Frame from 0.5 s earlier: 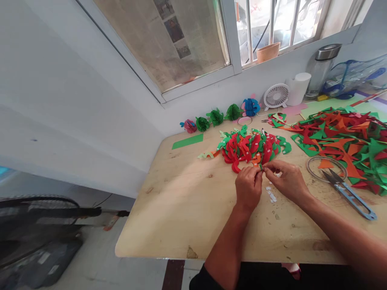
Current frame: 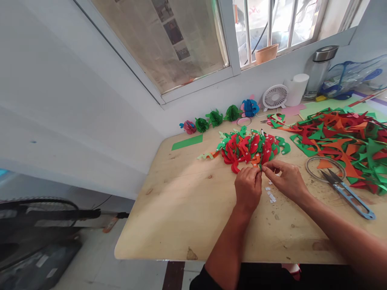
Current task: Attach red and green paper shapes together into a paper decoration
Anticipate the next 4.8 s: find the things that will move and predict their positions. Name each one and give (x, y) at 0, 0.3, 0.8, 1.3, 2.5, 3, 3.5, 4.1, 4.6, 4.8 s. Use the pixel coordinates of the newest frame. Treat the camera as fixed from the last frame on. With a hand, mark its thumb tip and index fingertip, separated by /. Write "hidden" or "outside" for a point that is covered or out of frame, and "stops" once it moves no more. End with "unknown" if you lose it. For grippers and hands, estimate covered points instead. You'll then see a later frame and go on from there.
red and green paper piece: (261, 168) (260, 167) (260, 168) (260, 168) (257, 178) (258, 179) (260, 177) (264, 176) (260, 173) (260, 173)
left hand: (261, 173)/(264, 175) (260, 173)/(263, 174) (260, 172)/(263, 174) (260, 172)/(263, 174) (257, 168)/(258, 171) (259, 169)/(260, 173) (260, 170)/(261, 170) (263, 171)/(263, 170) (257, 170)/(258, 171) (257, 170)/(257, 170)

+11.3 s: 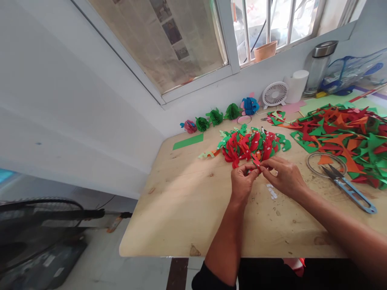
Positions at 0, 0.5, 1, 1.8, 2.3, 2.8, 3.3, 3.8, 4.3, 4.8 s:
red and green paper piece: (256, 164) (257, 163) (259, 162) (254, 160) (262, 161) (262, 161) (262, 162) (263, 159) (264, 157) (266, 155)
left hand: (262, 169)/(260, 170) (261, 169)/(259, 169) (262, 169)/(259, 170) (254, 165)/(252, 165) (258, 166)/(257, 162) (256, 164)/(257, 164) (259, 169)/(259, 168) (261, 168)/(259, 163) stops
right hand: (263, 168)/(261, 170) (262, 167)/(261, 168) (268, 162)/(267, 165) (264, 165)/(264, 170) (266, 160)/(267, 163) (263, 163)/(266, 169) (265, 165)/(265, 168) (266, 165)/(264, 162) stops

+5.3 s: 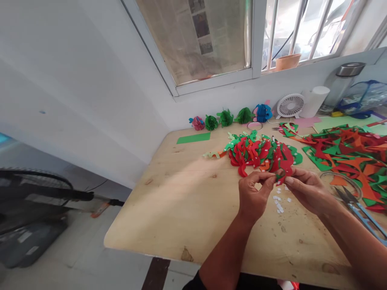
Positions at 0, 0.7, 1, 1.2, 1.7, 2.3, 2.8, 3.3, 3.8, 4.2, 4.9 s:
left hand: (276, 178)/(277, 177) (277, 179)/(278, 177) (276, 179)/(278, 177) (275, 179)/(279, 177) (274, 179)/(277, 177) (279, 182)/(283, 178) (282, 185)/(283, 180) (280, 184)/(282, 181) (278, 182)/(282, 180) (280, 183)/(281, 181) (274, 180)/(275, 182)

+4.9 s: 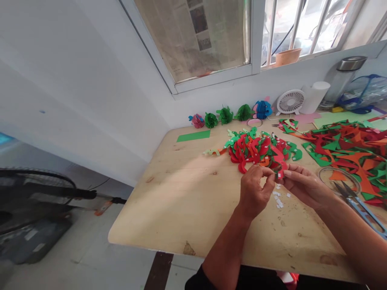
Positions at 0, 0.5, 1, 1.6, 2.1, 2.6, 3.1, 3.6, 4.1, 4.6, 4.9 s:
left hand: (273, 176)/(274, 177) (265, 172)/(267, 171) (273, 174)/(272, 172) (267, 173)/(269, 170) (265, 173)/(268, 166) (267, 175)/(271, 168) (267, 175)/(271, 169) (269, 174)/(270, 169) (269, 174)/(272, 171) stops
right hand: (282, 172)/(282, 173) (283, 171)/(284, 172) (279, 171)/(279, 175) (277, 172)/(277, 176) (275, 171)/(275, 176) (276, 170)/(276, 174) (274, 170)/(274, 176) (276, 169)/(274, 175) (276, 168)/(274, 173) (279, 169)/(286, 181) (279, 171)/(284, 180)

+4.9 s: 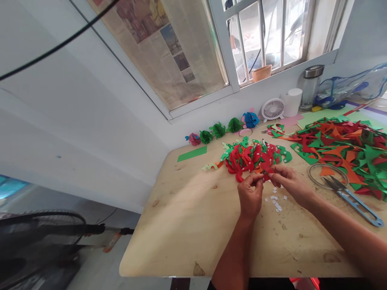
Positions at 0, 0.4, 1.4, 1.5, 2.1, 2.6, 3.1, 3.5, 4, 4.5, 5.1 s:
red and green paper piece: (266, 169) (264, 169) (254, 181) (254, 181) (256, 181) (260, 178) (261, 176) (274, 162) stops
left hand: (263, 180)/(265, 176) (261, 180)/(263, 176) (248, 174)/(248, 174) (249, 173)/(249, 174) (248, 172)/(251, 175) (250, 174)/(252, 171) (248, 174)/(250, 173) (245, 174)/(249, 175) (238, 173)/(238, 175) (238, 176)/(238, 175) (246, 181)/(244, 177)
right hand: (268, 175)/(275, 183) (265, 175)/(272, 183) (261, 190)/(261, 197) (261, 190)/(261, 197) (261, 189)/(260, 197) (264, 185)/(264, 192) (264, 183)/(266, 189) (275, 166)/(279, 172) stops

